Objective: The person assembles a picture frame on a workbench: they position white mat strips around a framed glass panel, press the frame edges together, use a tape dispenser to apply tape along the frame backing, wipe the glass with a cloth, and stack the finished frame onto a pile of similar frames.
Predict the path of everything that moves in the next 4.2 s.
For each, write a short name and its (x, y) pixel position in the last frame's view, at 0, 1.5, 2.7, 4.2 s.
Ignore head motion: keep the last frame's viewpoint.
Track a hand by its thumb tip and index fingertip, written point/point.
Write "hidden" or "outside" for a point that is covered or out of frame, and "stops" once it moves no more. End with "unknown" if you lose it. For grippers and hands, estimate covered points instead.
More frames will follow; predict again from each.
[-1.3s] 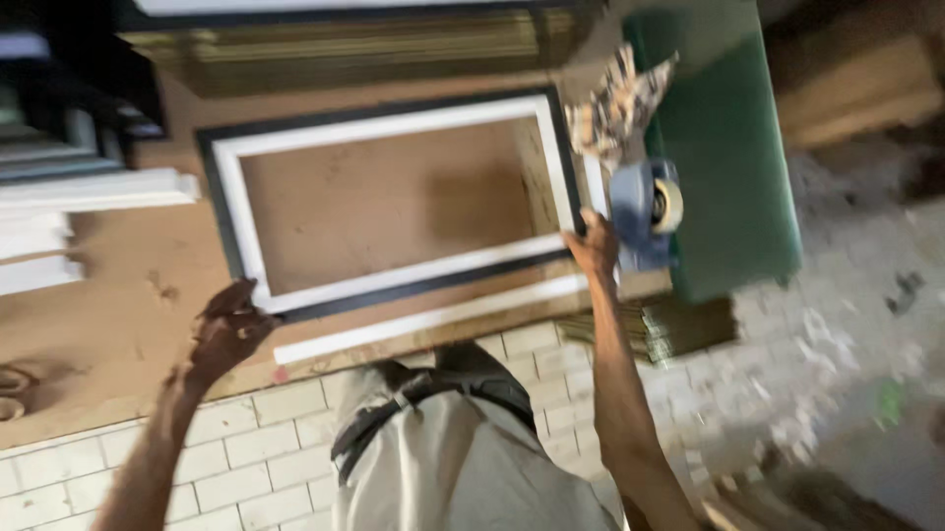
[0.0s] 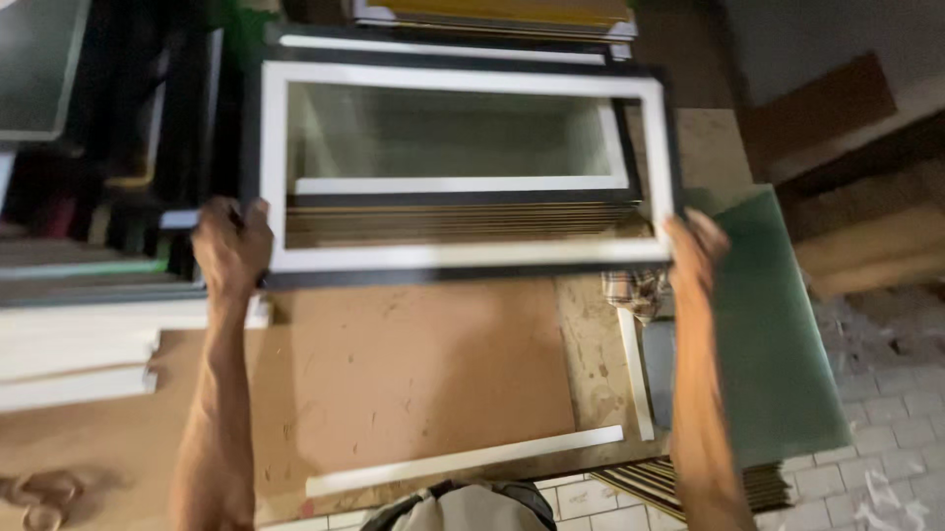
black picture frame with white mat: (465, 173) (444, 117) (564, 185) (564, 185)
left hand: (263, 195)/(240, 208) (226, 165)/(239, 144) (481, 477)/(496, 473) outside
right hand: (668, 216)/(677, 206) (662, 170)/(648, 163) outside outside

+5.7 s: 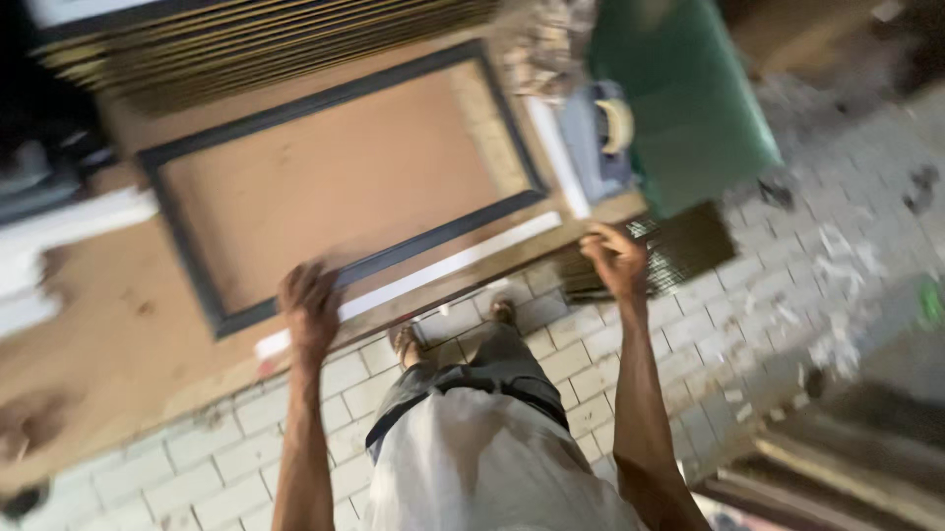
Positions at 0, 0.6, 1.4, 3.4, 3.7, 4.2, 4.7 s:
black picture frame: (343, 189) (349, 174) stops
clear glass pane: hidden (677, 109) (669, 113) (534, 118) (405, 194) (356, 182) (351, 172)
left hand: (341, 287)/(333, 273) (425, 261)/(418, 245) (550, 258)/(554, 251) outside (210, 180)/(159, 164) (227, 239)/(200, 232) (240, 216)/(199, 221)
right hand: (588, 241)/(591, 227) (674, 192)/(671, 195) (656, 206)/(656, 213) (790, 189)/(773, 204) (652, 165)/(635, 172) (537, 135)/(536, 110) (526, 141)/(528, 117)

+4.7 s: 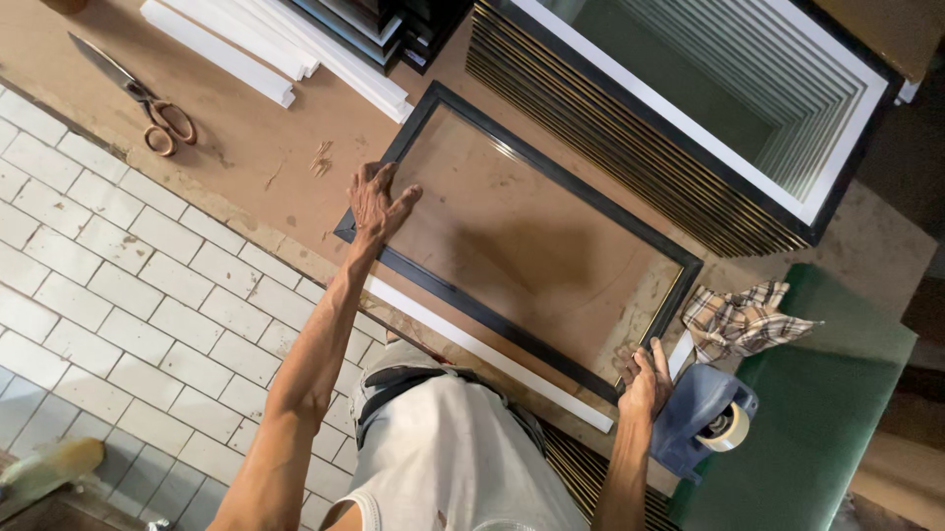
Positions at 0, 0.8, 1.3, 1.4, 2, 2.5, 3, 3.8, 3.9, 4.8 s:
black picture frame: (517, 243) (513, 236) (500, 238) (502, 236) (503, 236) (504, 233) (496, 235) (509, 229) (509, 229) (484, 245)
clear glass pane: (517, 246) (513, 237) (501, 238) (503, 236) (504, 236) (505, 233) stops
plaid cloth: (741, 320) (741, 320) (741, 320) (741, 320) (741, 320) (741, 320) (739, 323) (569, 289) (568, 292) (619, 335)
left hand: (424, 188)/(398, 158) (389, 251)/(371, 197) (379, 250)/(358, 196) (378, 254)/(356, 196) (370, 228)/(360, 189) (372, 223)/(361, 188) (360, 207)/(362, 184) (367, 178)/(358, 154) (363, 179)/(355, 157) (343, 190)/(337, 165)
right hand: (637, 353)/(657, 338) (625, 353)/(646, 338) (601, 368)/(637, 347) (596, 382)/(631, 356) (594, 363)/(630, 339) (615, 293)/(669, 257) (685, 323)/(703, 299) (519, 302)/(559, 266) (513, 297)/(555, 266) (580, 327)/(630, 314)

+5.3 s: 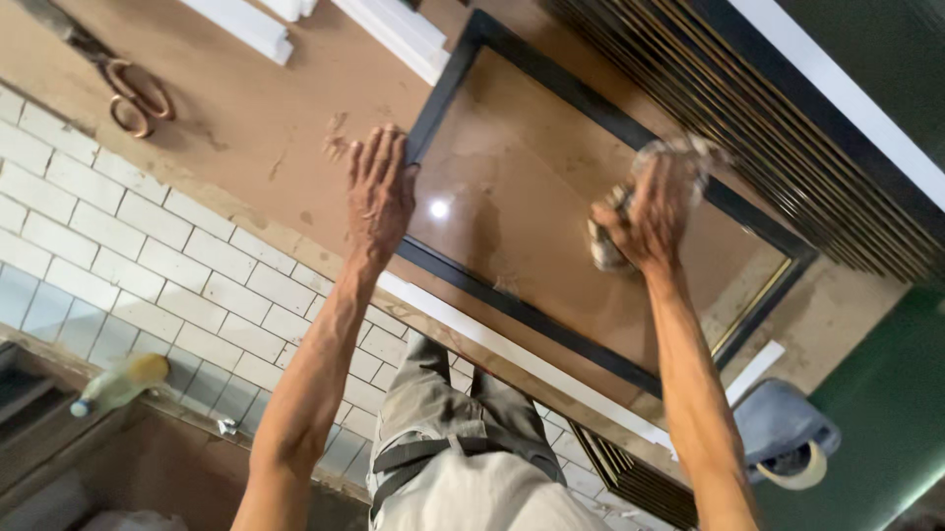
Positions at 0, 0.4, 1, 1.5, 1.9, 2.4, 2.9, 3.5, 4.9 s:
black picture frame: (583, 214) (534, 214) (578, 242) (587, 246) (584, 242) (567, 232) (583, 231) (564, 184) (630, 280)
clear glass pane: (583, 214) (583, 214) (583, 214) (583, 214) (583, 214) (583, 214) (583, 214) (583, 214) (610, 259)
plaid cloth: (650, 199) (468, 117) (502, 286) (689, 302) (461, 138) (677, 267) (678, 324) (568, 159) (861, 331)
left hand: (412, 165)/(401, 135) (402, 168)/(393, 131) (389, 169)/(373, 137) (385, 165)/(377, 138) (383, 171)/(383, 142) (386, 162)/(374, 137) (379, 167)/(372, 143) (405, 173)/(397, 142) (396, 149)/(387, 118)
right hand: (598, 212)/(656, 153) (424, 171)/(453, 86) (511, 315)/(504, 279) (647, 291)/(693, 266) (433, 158)/(460, 101) (633, 261)/(692, 237) (649, 320)/(696, 298) (538, 183)/(550, 134) (686, 364)/(694, 357)

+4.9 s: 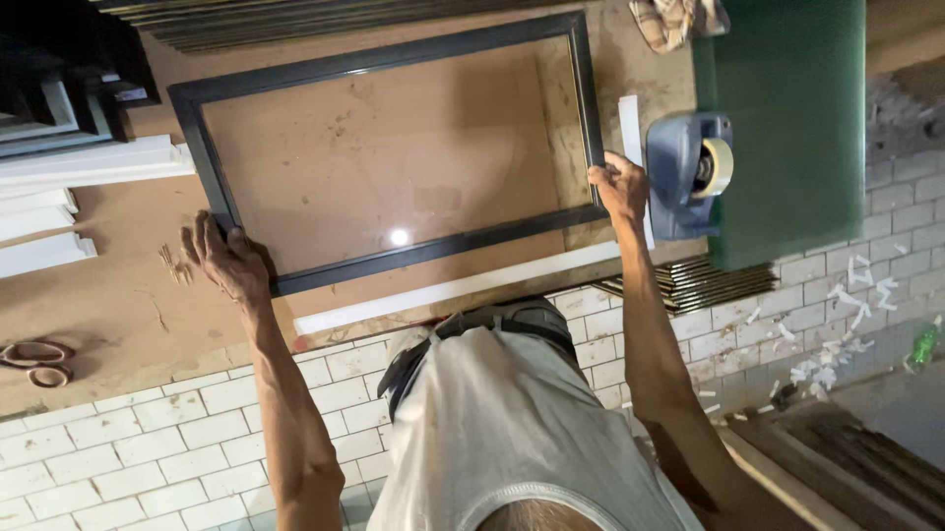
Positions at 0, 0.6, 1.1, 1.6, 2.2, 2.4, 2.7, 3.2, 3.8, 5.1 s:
black picture frame: (402, 150) (385, 190) stops
clear glass pane: (402, 150) (387, 194) stops
long white mat strip: (458, 288) (458, 288) (461, 293) (476, 291) (483, 283) (473, 258) (432, 236) (425, 242) stops
long white mat strip: hidden hidden hidden (459, 291) (459, 291) (459, 291) (459, 291) (459, 291) (459, 291) (433, 312)
left hand: (227, 221)/(208, 208) (283, 257)/(264, 239) (418, 315)/(421, 288) (419, 316)/(415, 296) (402, 318)/(396, 298) (358, 307)/(348, 286) (301, 283)/(284, 267) (305, 290)/(282, 278) (297, 302)/(274, 294) (387, 328)/(383, 311)
right hand: (591, 166)/(596, 156) (627, 229)/(633, 208) (627, 263)/(622, 249) (647, 279)/(644, 258) (660, 220)/(657, 210) (643, 200)/(643, 191) (603, 188)/(603, 180) (597, 198)/(597, 193) (602, 222)/(611, 205) (595, 294)/(580, 276)

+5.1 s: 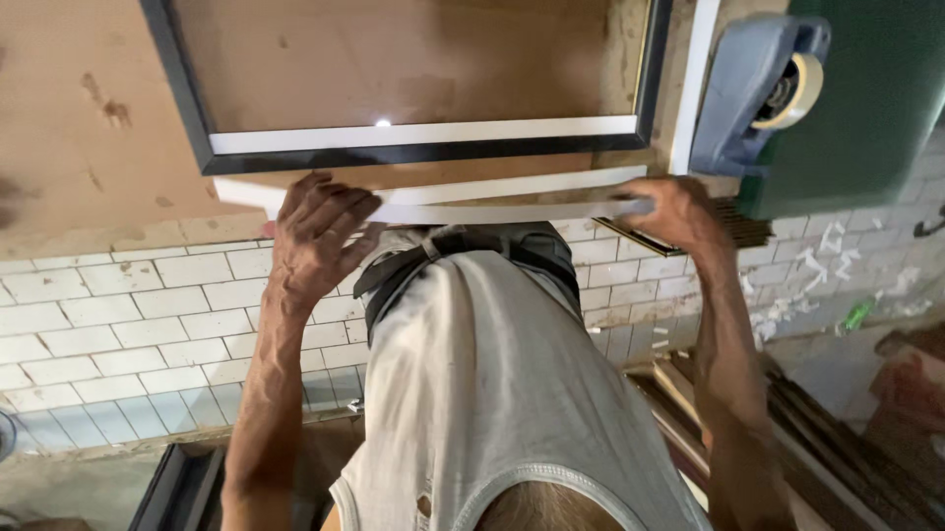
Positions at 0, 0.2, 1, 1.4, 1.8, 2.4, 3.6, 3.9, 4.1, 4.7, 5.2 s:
long white mat strip: (436, 211) (372, 151) outside outside outside outside outside stops
short white mat strip: (692, 86) (692, 86) (692, 86) (692, 86) (692, 86) (692, 86) (670, 95) (692, 80) (684, 37) (612, 78) outside
left hand: (381, 221)/(378, 201) (417, 186)/(432, 166) (469, 53)/outside outside outside outside (571, 110)/(585, 87) (586, 128)/(601, 102) (646, 128)/(642, 117) outside outside
right hand: (621, 220)/(607, 197) (543, 205)/(529, 190) outside outside outside (674, 113)/(688, 95) (642, 198)/(650, 191) (661, 197)/(665, 194) (646, 167)/(646, 163) (611, 186)/(608, 184) (611, 134)/(604, 135)

